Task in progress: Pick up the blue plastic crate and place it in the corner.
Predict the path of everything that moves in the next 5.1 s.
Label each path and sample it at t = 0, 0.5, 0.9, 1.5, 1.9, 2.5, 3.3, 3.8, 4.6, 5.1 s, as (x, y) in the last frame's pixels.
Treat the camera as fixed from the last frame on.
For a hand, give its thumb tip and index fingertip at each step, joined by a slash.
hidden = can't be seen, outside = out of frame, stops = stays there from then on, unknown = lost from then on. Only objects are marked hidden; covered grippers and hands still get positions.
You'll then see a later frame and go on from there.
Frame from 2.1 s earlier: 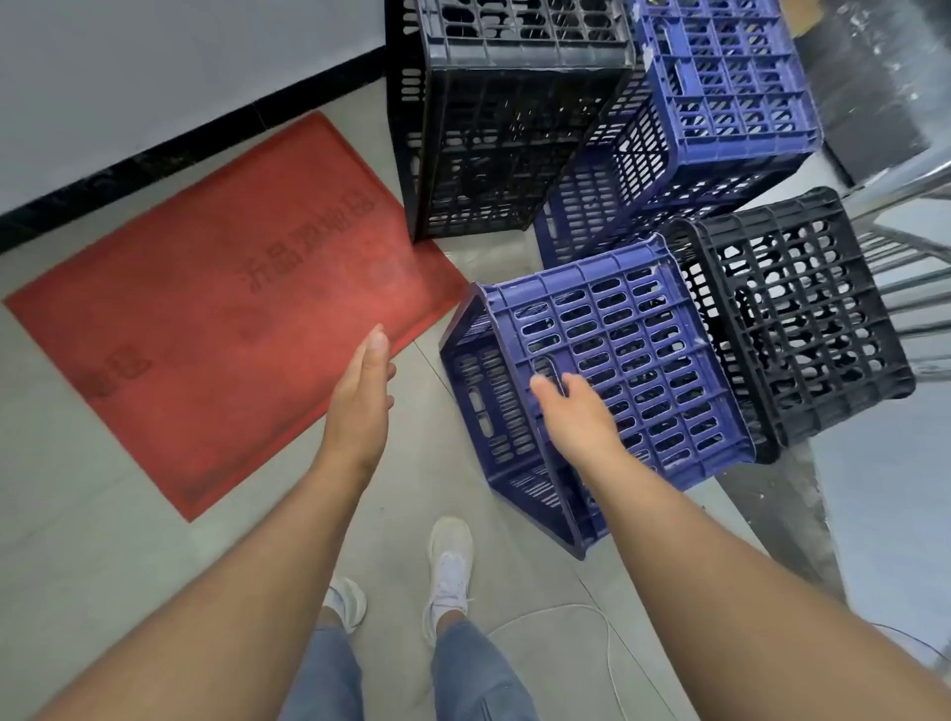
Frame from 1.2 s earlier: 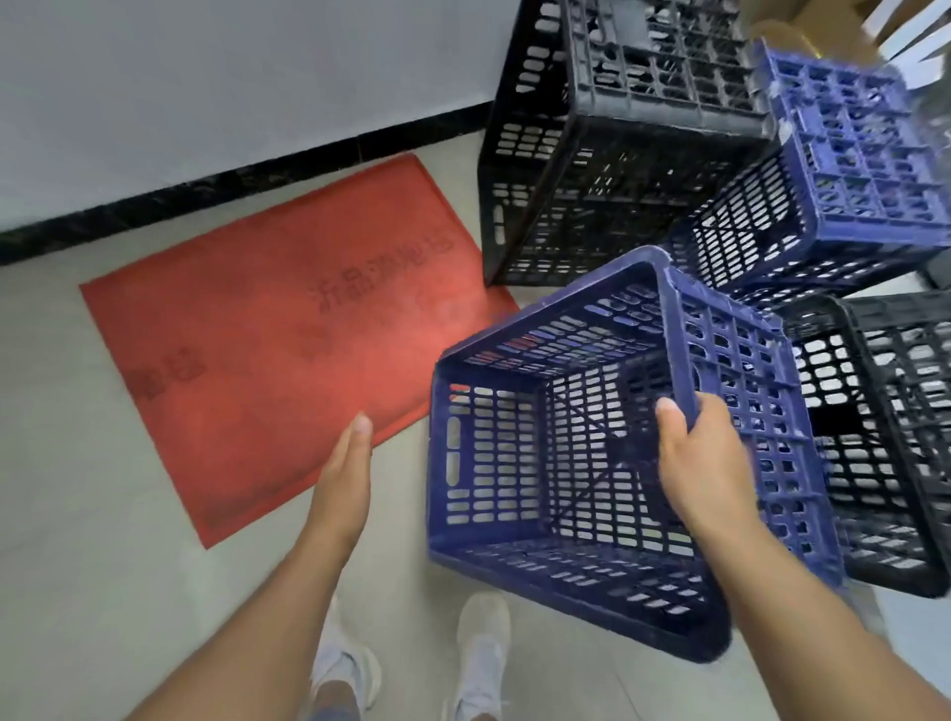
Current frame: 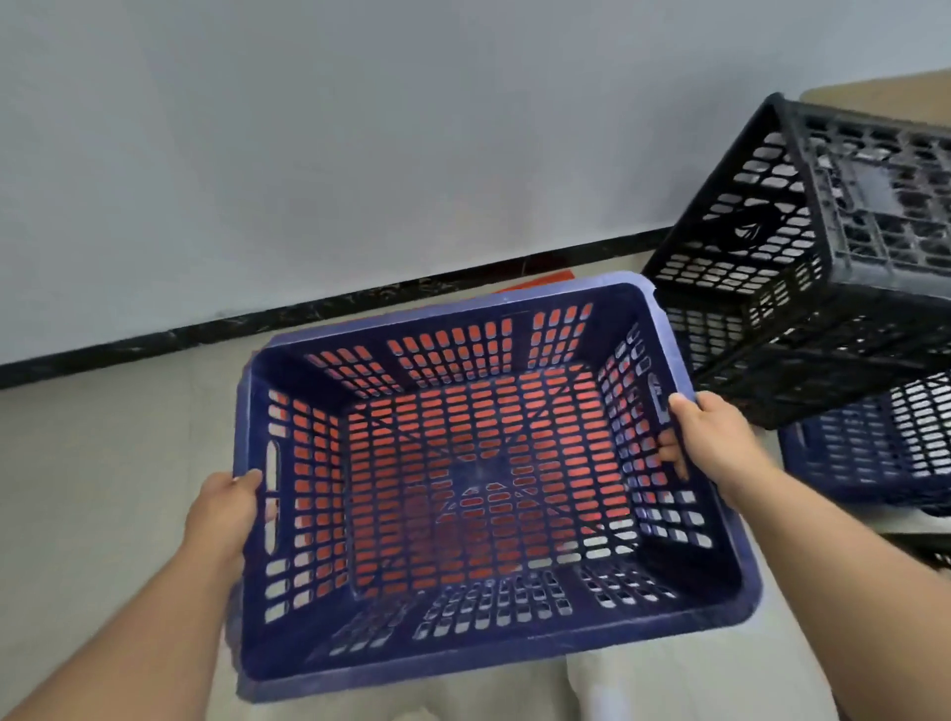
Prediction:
blue plastic crate: (487, 483) (456, 429) (454, 426) (439, 423) (345, 448) outside outside outside outside (51, 635)
left hand: (254, 468)/(266, 480) (266, 443)/(276, 448) (289, 476)/(297, 483) (283, 485)/(295, 488) (154, 575)/(170, 572) outside outside outside outside outside
right hand: (674, 395)/(666, 412) (601, 355)/(592, 349) (589, 378)/(589, 384) (590, 378)/(588, 391) (508, 352)/(507, 368) (101, 405)/(124, 421) outside outside outside outside

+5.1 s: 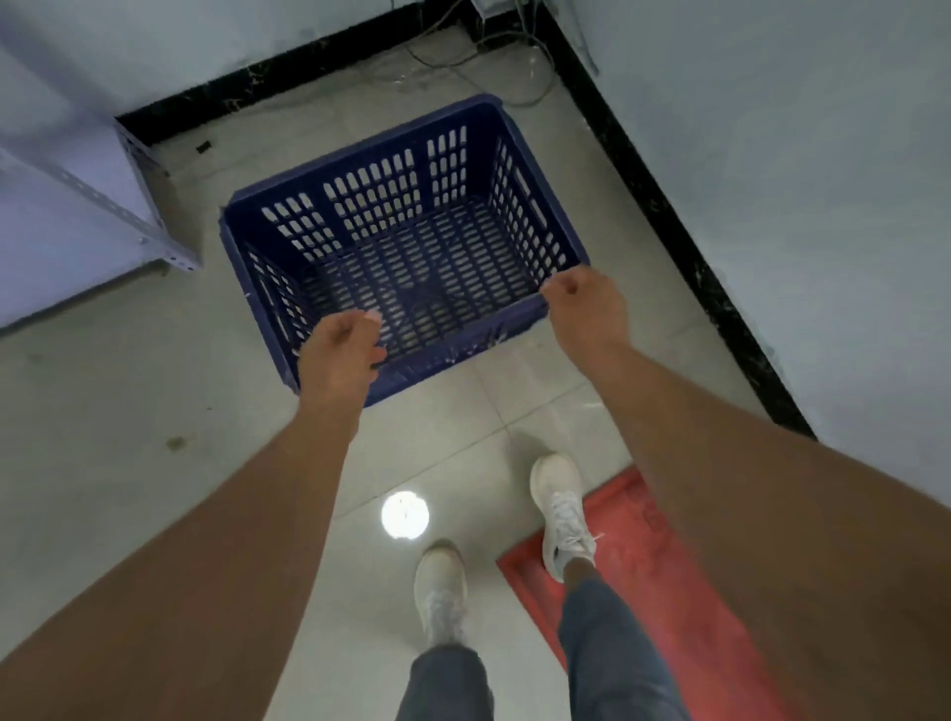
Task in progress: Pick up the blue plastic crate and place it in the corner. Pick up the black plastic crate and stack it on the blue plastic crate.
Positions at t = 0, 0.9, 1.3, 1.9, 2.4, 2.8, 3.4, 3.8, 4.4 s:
left hand: (372, 314)/(371, 316) (920, 705)/(896, 679) outside outside outside outside outside outside (750, 616)/(710, 614)
right hand: (559, 279)/(548, 289) outside outside outside outside outside outside outside outside

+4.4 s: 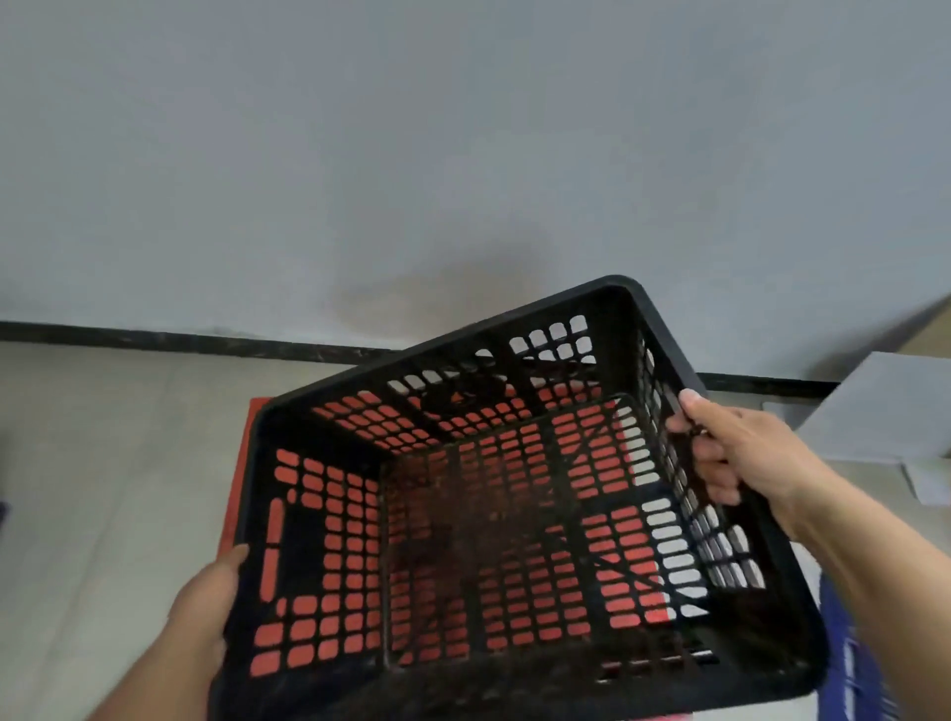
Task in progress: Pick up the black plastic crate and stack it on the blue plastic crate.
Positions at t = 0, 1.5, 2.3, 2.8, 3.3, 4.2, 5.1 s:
black plastic crate with sailboat logo: (513, 520) (451, 513) (294, 549) outside outside outside outside
left hand: (254, 547)/(266, 578) (228, 513)/(253, 523) outside unknown
right hand: (677, 388)/(663, 426) (636, 463)/(629, 480) (406, 323)/(417, 365) outside outside outside outside

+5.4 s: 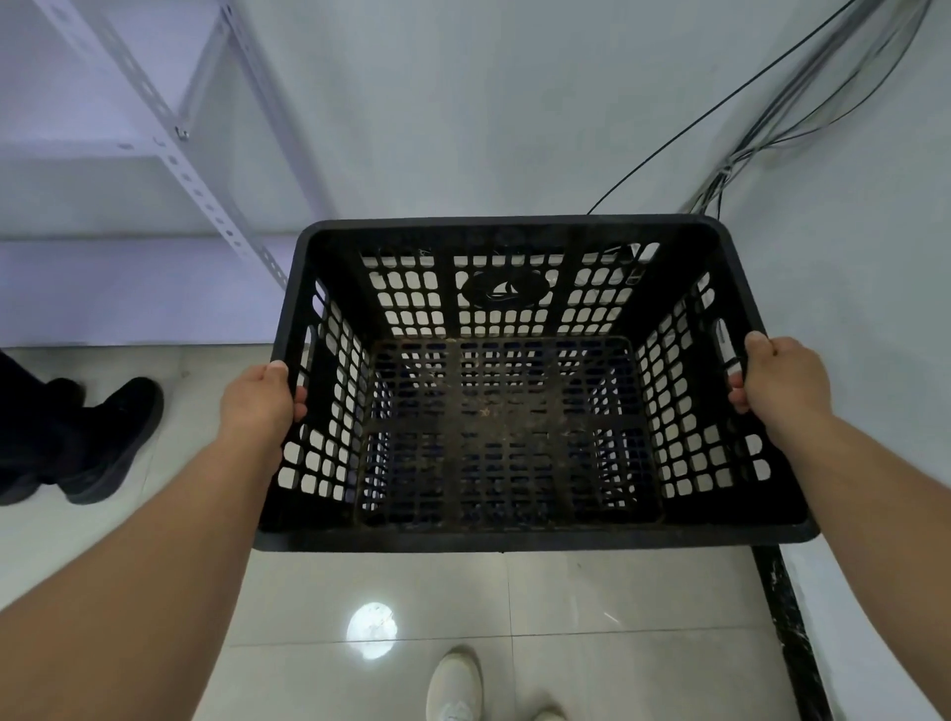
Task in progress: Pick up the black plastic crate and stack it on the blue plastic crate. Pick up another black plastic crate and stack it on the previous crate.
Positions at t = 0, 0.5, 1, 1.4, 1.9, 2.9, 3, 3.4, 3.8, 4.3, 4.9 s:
left hand: (276, 362)/(295, 370) (276, 361)/(287, 376) (333, 366)/(328, 351) (380, 537)/(385, 497) outside unknown
right hand: (758, 330)/(742, 356) (752, 336)/(764, 355) (756, 341)/(745, 382) (906, 547)/(852, 568) outside unknown

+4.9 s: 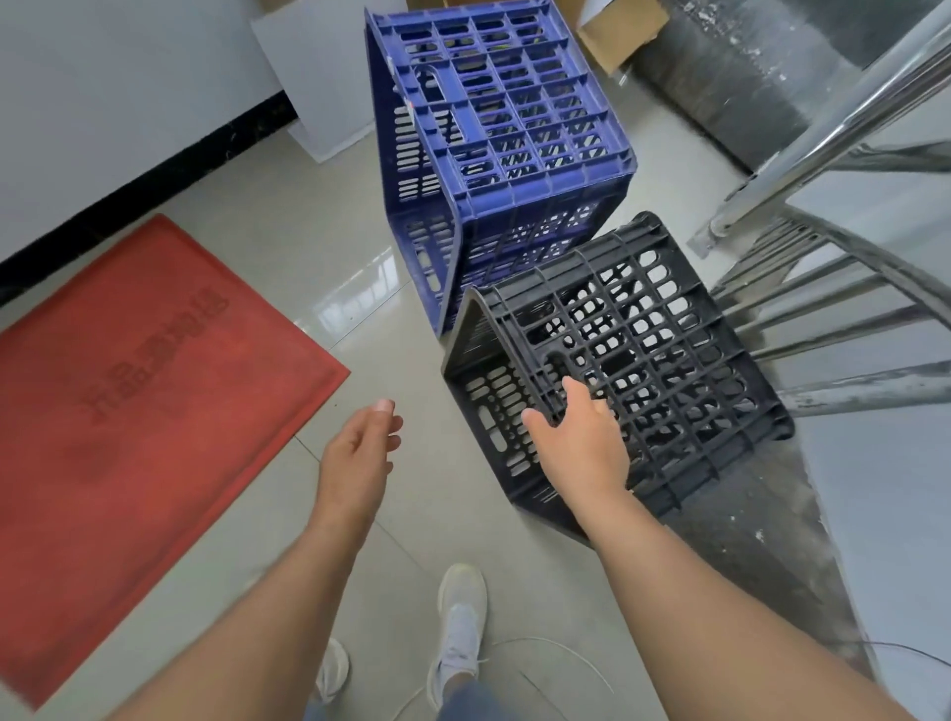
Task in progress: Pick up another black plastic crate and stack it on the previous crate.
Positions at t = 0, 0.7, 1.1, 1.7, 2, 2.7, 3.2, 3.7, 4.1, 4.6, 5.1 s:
black plastic crate with oval holes: (617, 372) (593, 390) (480, 430) (240, 463) (211, 442) (11, 432) outside outside outside outside outside
left hand: (381, 400)/(399, 403) (308, 423)/(331, 425) (236, 454)/(260, 459) outside (9, 592)/(50, 613) outside outside outside outside outside outside
right hand: (530, 404)/(568, 373) (529, 378)/(562, 370) (461, 371)/(493, 368) (226, 336)/(251, 381) (160, 323)/(181, 361) (79, 271)/(99, 302) (71, 272)/(93, 286) (87, 282)/(100, 270) (96, 282)/(115, 297) (95, 284)/(108, 301) outside/(2, 291)

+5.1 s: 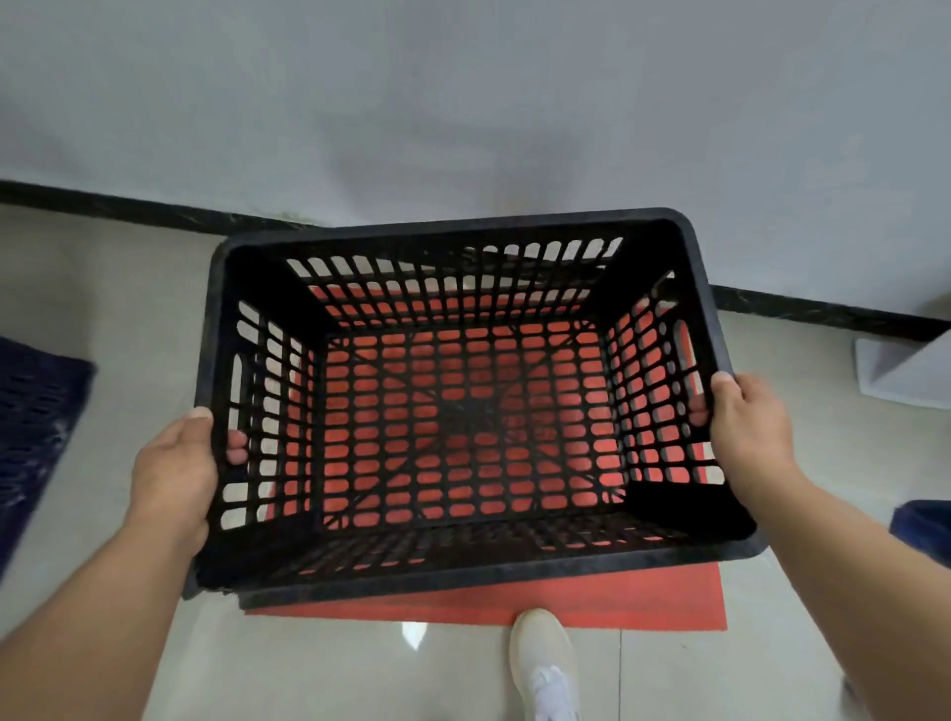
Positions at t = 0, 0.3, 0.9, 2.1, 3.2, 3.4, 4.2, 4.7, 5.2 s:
black plastic crate with oval holes: (473, 409) (347, 394) hidden hidden hidden hidden hidden hidden hidden
left hand: (203, 405)/(240, 427) outside unknown
right hand: (726, 372)/(700, 392) (686, 277)/(660, 294) unknown

